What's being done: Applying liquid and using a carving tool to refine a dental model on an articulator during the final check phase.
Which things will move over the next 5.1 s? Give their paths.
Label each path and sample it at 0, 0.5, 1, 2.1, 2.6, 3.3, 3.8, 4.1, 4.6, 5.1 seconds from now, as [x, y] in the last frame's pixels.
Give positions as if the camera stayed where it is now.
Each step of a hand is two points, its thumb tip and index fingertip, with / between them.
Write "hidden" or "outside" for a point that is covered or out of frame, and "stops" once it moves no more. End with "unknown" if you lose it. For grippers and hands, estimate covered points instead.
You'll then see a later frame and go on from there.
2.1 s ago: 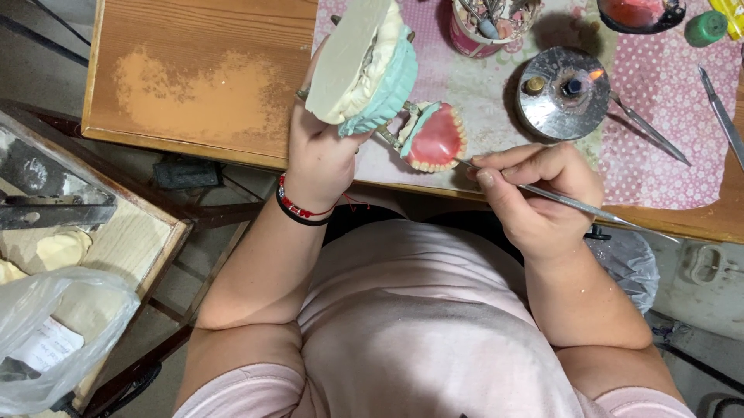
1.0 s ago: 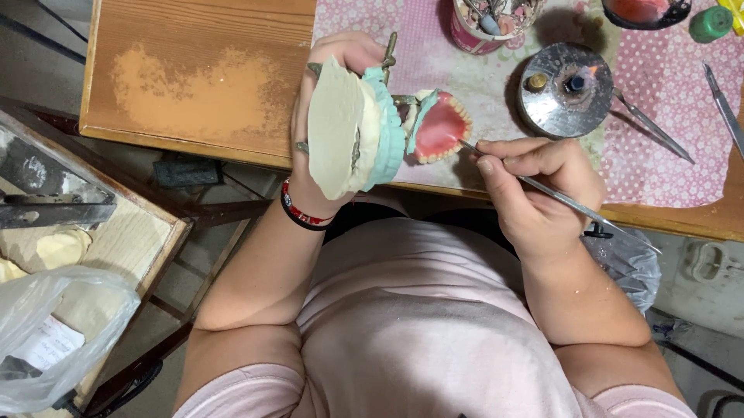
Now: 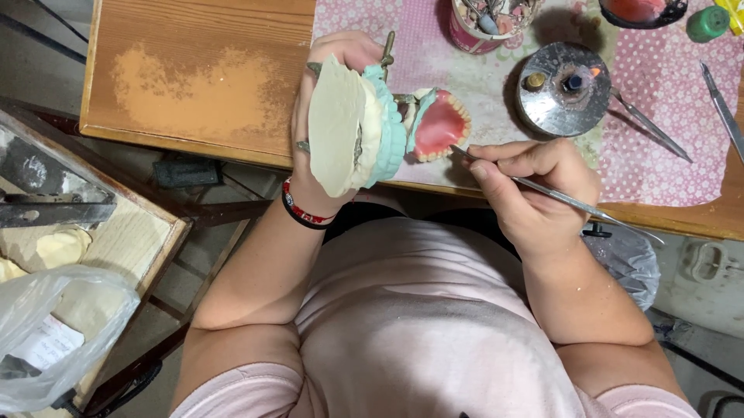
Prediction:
dental model on brass articulator: [378, 123] [378, 123] [378, 121] [377, 106] [378, 105] [377, 103] [377, 103] [375, 101] [382, 74] [379, 66]
double-ended metal carving tool: [558, 195] [560, 189] [571, 183] [576, 174] [577, 181] [587, 176] [586, 179] [602, 187] outside outside
left hand: [314, 79]/[369, 74] [318, 81]/[370, 74] [316, 80]/[372, 68] [363, 124]/[311, 53] [364, 127]/[314, 50] [368, 115]/[315, 46] [369, 116]/[317, 44] [366, 112]/[316, 44] [378, 93]/[386, 42] [375, 81]/[376, 24]
right hand: [477, 160]/[509, 175] [478, 160]/[511, 171] [491, 152]/[522, 164] [504, 142]/[535, 152] [502, 149]/[534, 160] [507, 144]/[539, 160] [504, 149]/[534, 162] [530, 156]/[567, 165] outside outside

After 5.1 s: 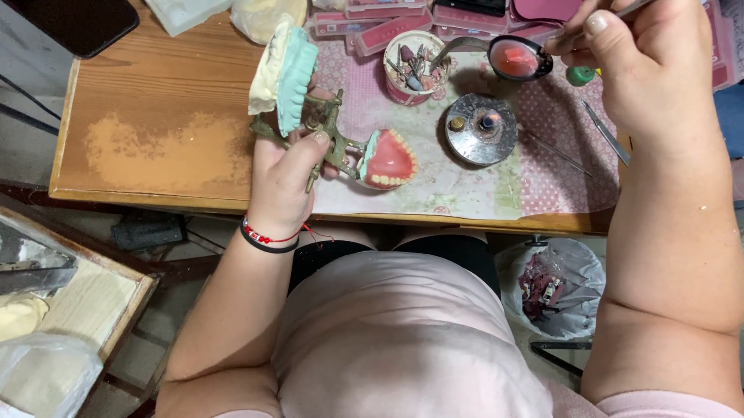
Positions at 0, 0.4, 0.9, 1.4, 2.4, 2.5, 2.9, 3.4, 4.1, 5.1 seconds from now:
dental model on brass articulator: [325, 123] [324, 124] [323, 120] [299, 106] [351, 88] [347, 97] [332, 101] [330, 98] [331, 97] [339, 102]
double-ended metal carving tool: [616, 14] [604, 12] [703, 31] [584, 115] [567, 123] stops
translucent squeeze torch bottle with pink liquid: hidden hidden hidden [713, 184] [551, 202] [476, 219] [401, 226] [399, 234] [414, 232] [423, 223]
left hand: [324, 135]/[320, 91] [324, 135]/[324, 101] [317, 129]/[305, 75] [290, 130]/[295, 69] [286, 42]/[371, 12] [285, 54]/[373, 31] [264, 56]/[344, 23] [257, 60]/[311, 25] [263, 48]/[316, 12] [293, 40]/[347, 19]
right hand: [585, 17]/[565, 31] [582, 5]/[566, 12] [654, 43]/[671, 29] [599, 133]/[594, 114] [523, 227]/[575, 185] [460, 251]/[497, 192] [392, 258]/[413, 196] [394, 265]/[410, 207] [411, 257]/[422, 204] [417, 251]/[431, 196]

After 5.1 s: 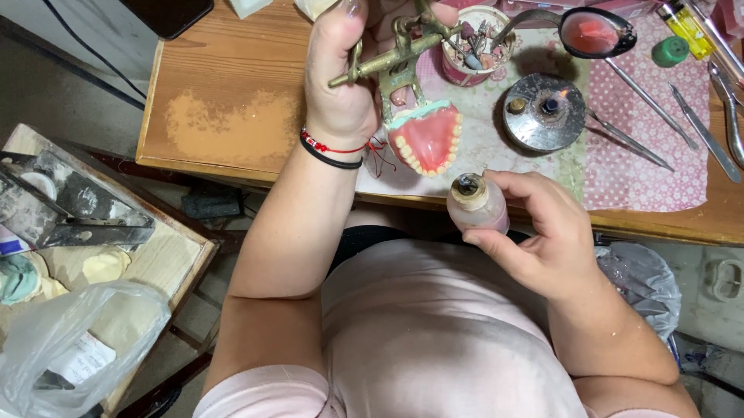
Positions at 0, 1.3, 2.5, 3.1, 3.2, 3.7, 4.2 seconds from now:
dental model on brass articulator: [401, 75] [394, 84] [352, 87] [351, 103] [352, 104] [356, 100] [355, 76]
translucent squeeze torch bottle with pink liquid: [477, 206] [487, 194] [531, 198] stops
left hand: [361, 12]/outside [338, 34]/outside [287, 41]/outside [276, 54]/[363, 14] [276, 55]/[367, 15] [271, 56]/[374, 1] [267, 35]/[353, 22]
right hand: [468, 234]/[487, 180] [477, 229]/[509, 163] [525, 232]/[547, 181] stops

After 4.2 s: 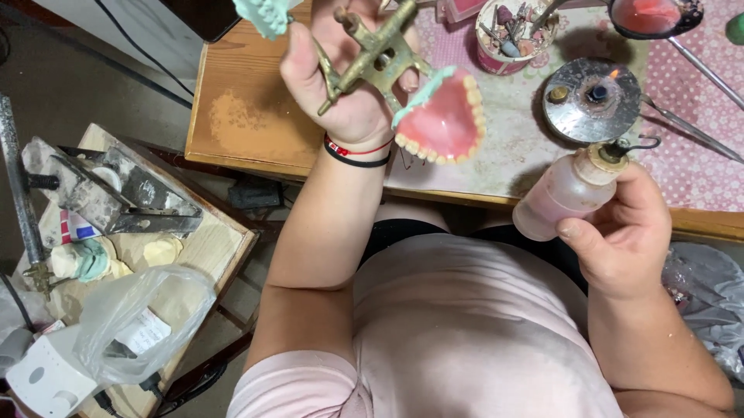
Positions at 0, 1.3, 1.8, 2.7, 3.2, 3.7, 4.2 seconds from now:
dental model on brass articulator: [384, 67] [396, 92] [396, 82] [296, 108] [320, 96] [327, 105] [318, 103]
translucent squeeze torch bottle with pink liquid: [570, 192] [549, 174] [670, 169] outside outside stops
left hand: [297, 31]/[380, 13] [371, 100]/[357, 36] [373, 98]/[358, 28] [272, 115]/[278, 66] [293, 94]/[307, 61] [309, 110]/[321, 80] [305, 105]/[314, 73]
right hand: [568, 224]/[592, 174] [534, 215]/[585, 144] [651, 205]/[731, 153] outside/[733, 211] [409, 223]/[427, 153] outside outside

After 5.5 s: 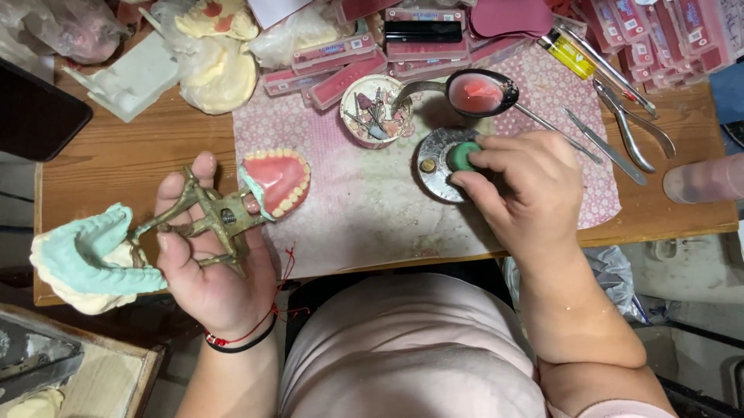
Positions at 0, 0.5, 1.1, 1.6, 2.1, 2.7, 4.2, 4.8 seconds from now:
dental model on brass articulator: [188, 226] [187, 227] [196, 230] [281, 270] [291, 308] [330, 251] [378, 272] [380, 254]
green burner cap: [465, 156] [513, 110] stops
round metal alcohol burner: [449, 165] [459, 160] [502, 127] stops
left hand: [166, 233]/[176, 182] [170, 238]/[174, 187] [182, 243]/[166, 194] [328, 281]/[222, 260] [356, 297]/[238, 389] [307, 308]/[225, 243] [319, 249]/[376, 219] [368, 287]/[362, 214]
right hand: [453, 174]/[477, 159] [445, 203]/[486, 122] [486, 165]/[570, 84] [342, 394]/[313, 256] outside/[331, 323] [395, 388]/[373, 288] [387, 333]/[401, 252] [396, 311]/[397, 239]

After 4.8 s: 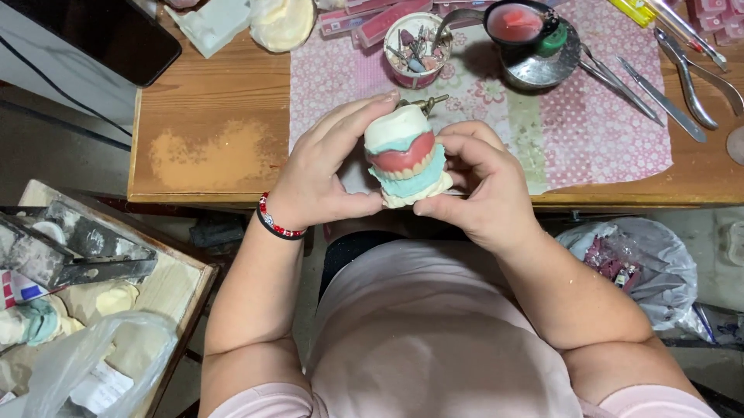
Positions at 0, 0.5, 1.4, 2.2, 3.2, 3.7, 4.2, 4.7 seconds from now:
dental model on brass articulator: [407, 153] [404, 157] [418, 164] [434, 153] [419, 155] [420, 151] stops
double-ended metal carving tool: [618, 84] [618, 84] [618, 84] [618, 84] [610, 71] [624, 65] [700, 63] [566, 132]
left hand: [393, 186]/[392, 104] [408, 206]/[378, 108] [416, 214]/[395, 116] [430, 190]/[411, 132] [414, 197]/[385, 143] [413, 194]/[385, 138] [416, 198]/[390, 142] [422, 198]/[390, 145]
right hand: [416, 207]/[425, 148] [442, 191]/[391, 159] [458, 181]/[418, 161] [674, 120]/[664, 98] [626, 81]/[614, 64] [654, 91]/[653, 65] outside/[703, 70] [511, 143]/[537, 140]

